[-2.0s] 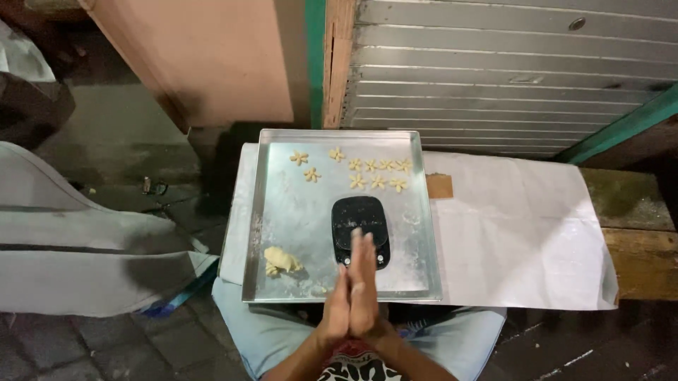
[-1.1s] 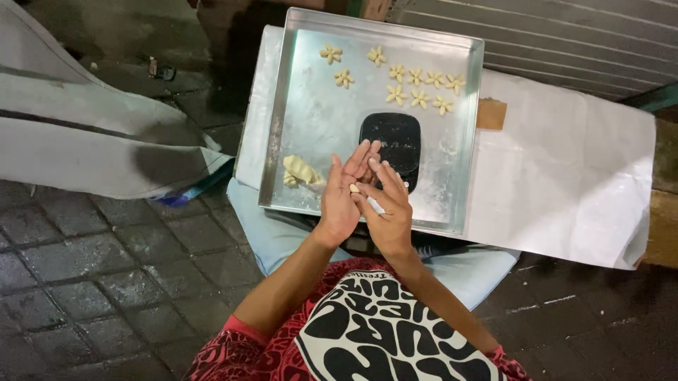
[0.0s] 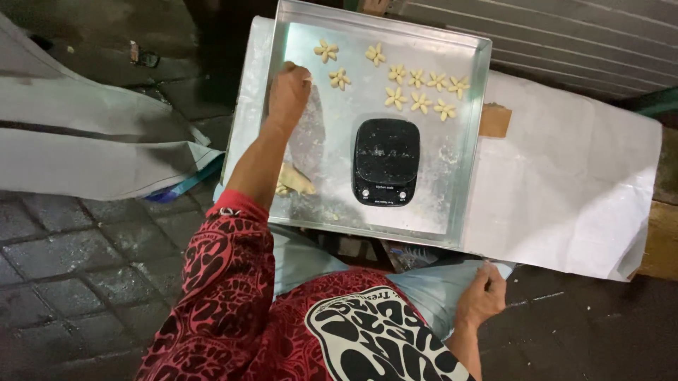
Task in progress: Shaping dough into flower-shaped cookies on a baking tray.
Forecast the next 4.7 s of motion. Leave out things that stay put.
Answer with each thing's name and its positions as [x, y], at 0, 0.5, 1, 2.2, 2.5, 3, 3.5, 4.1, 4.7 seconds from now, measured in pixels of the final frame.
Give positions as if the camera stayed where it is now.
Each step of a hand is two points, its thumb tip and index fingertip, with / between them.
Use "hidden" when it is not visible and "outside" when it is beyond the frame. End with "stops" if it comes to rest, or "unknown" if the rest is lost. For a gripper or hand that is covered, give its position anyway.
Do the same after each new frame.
small dough petal: hidden hidden hidden [352, 229] [352, 227] hidden hidden hidden [360, 209]
left hand: [305, 85]/[308, 80] [298, 81]/[297, 61] [291, 190]/[268, 181] [347, 223]/[349, 211] [352, 215]/[359, 209] [367, 204]/[407, 212] [392, 228]/[403, 212] [385, 209]/[387, 184] [339, 179]/[367, 166]
right hand: [487, 266]/[487, 265] [483, 262]/[483, 263] [478, 262]/[479, 261] [356, 238]/[363, 221] [355, 234]/[359, 224] [379, 265]/[377, 188] [418, 245]/[430, 177] [402, 229]/[417, 167] [358, 214]/[362, 199]

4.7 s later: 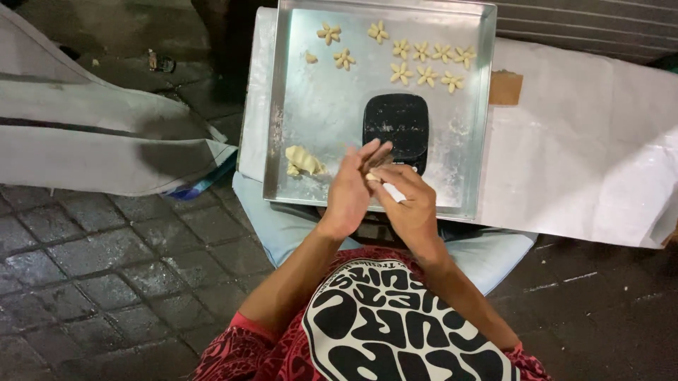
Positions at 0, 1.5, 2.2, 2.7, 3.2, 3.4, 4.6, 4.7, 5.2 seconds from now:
small dough petal: [372, 177] [317, 64] stops
small dough petal: hidden hidden hidden hidden [301, 176] [313, 179] hidden hidden [372, 198]
left hand: [350, 154]/[377, 141] [320, 72]/[315, 70] [320, 76]/[313, 65] [304, 183]/[286, 177] [302, 181]/[299, 174] [316, 182]/[314, 173] [358, 178]/[377, 172] [355, 167]/[377, 161] [376, 205]/[387, 191]
right hand: [371, 186]/[374, 169] [440, 209]/[442, 204] [440, 209]/[441, 204] [401, 206]/[402, 200] [367, 207]/[370, 196] [341, 201]/[347, 183] [372, 156]/[358, 135] [376, 167]/[362, 136] [410, 152]/[391, 133]

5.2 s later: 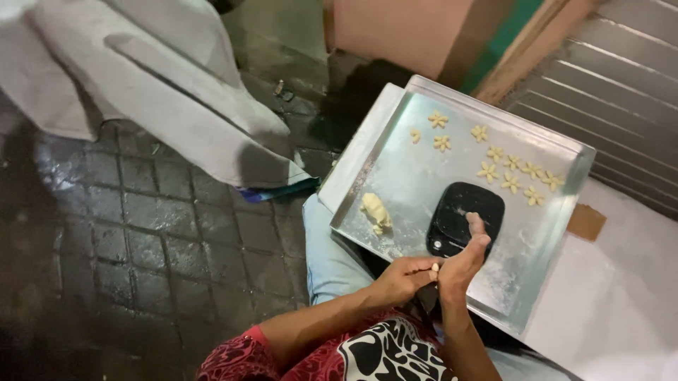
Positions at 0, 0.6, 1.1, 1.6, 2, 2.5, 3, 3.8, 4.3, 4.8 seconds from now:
small dough petal: [434, 268] [397, 162] [417, 131] [418, 130] [418, 130] stops
small dough petal: hidden hidden hidden hidden hidden hidden hidden [385, 237] [406, 250] [408, 250]
left hand: [434, 275]/[447, 267] [399, 167]/[393, 162] [415, 130]/[416, 128] [416, 129]/[412, 128] [416, 126]/[418, 130] [414, 131]/[418, 130] [367, 198]/[375, 180] [384, 243]/[386, 233] [390, 246]/[395, 240] [406, 250]/[410, 243]
right hand: [484, 240]/[468, 217] [552, 346]/[561, 338] [555, 366]/[563, 358] [556, 362]/[564, 355] [555, 362]/[563, 355] [554, 364]/[562, 356] [546, 343]/[557, 340] [426, 271]/[434, 258] [410, 253]/[411, 249] [414, 252]/[412, 251]

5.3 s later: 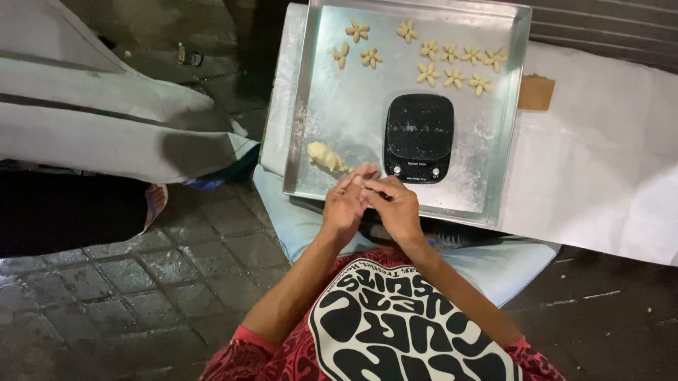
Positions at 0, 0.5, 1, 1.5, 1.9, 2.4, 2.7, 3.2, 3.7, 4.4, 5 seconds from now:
small dough petal: [361, 183] [366, 173] [371, 163] [372, 118] [359, 56] [355, 53] stops
left hand: [359, 176]/[366, 162] [390, 172]/[398, 167] [355, 156]/[375, 142] [348, 165]/[341, 147] [349, 185]/[346, 169] [351, 187]/[348, 171] [351, 189]/[348, 171] [343, 182]/[338, 172] [335, 176]/[331, 169] [327, 174]/[321, 167] [331, 173]/[327, 169]
right hand: [365, 191]/[369, 178] [404, 157]/[404, 125] [394, 152]/[389, 132] [369, 125]/[371, 119] [356, 56]/[355, 50] [352, 51]/[352, 47] [350, 48]/[351, 45] [351, 85]/[352, 75] [357, 171]/[360, 166] [354, 171]/[357, 163] [349, 171]/[350, 163]

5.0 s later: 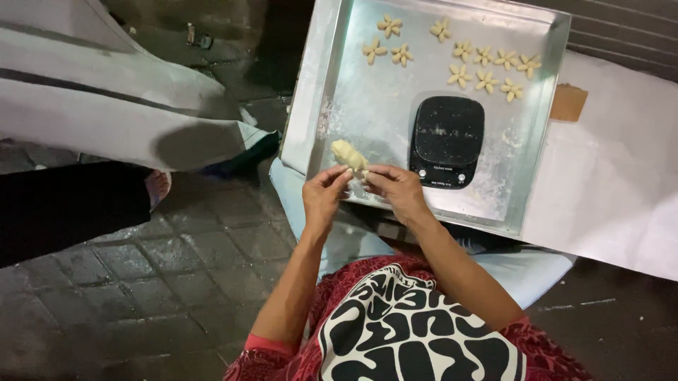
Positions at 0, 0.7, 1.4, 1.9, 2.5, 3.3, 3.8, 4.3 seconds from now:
small dough petal: [362, 174] [364, 174] [379, 173] hidden hidden [374, 178] [370, 131] [389, 53]
left hand: [349, 177]/[345, 172] [367, 180]/[363, 173] [351, 162]/[349, 156] [376, 181]/[391, 184] [390, 188]/[385, 162] [342, 140]/[381, 126] [338, 151]/[347, 132] [373, 185]/[373, 172]
right hand: [368, 177]/[369, 169] [365, 177]/[369, 170] [377, 172]/[379, 164] [390, 172]/[383, 140] [410, 173]/[420, 109] [417, 147]/[409, 107] [375, 144]/[375, 134] [386, 63]/[391, 57]

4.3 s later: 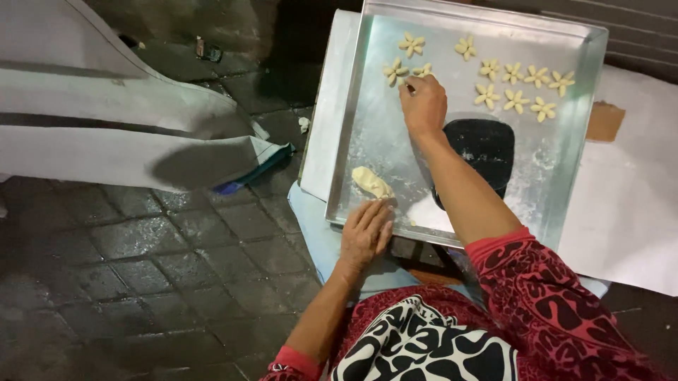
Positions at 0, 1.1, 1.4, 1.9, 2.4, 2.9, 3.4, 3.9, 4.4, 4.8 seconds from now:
small pinch of dough: hidden hidden hidden [387, 193] [389, 226] [409, 232] [409, 237] [410, 229] [420, 234] [423, 241]
left hand: [391, 222]/[390, 207] [381, 208]/[376, 200] [369, 204]/[360, 191] [368, 208]/[366, 200] [396, 232]/[393, 219] [411, 240]/[414, 230] [422, 247]/[419, 238] [404, 243]/[408, 231] [414, 242]/[420, 235] [422, 242]/[427, 232]
right hand: [401, 87]/[407, 80] [405, 115]/[407, 106] [392, 198]/[395, 185] [389, 198]/[390, 192] [395, 217]/[397, 215] [411, 233]/[406, 236] [411, 235]/[406, 239] [421, 229]/[418, 223] [429, 233]/[424, 226] [443, 234]/[433, 226]

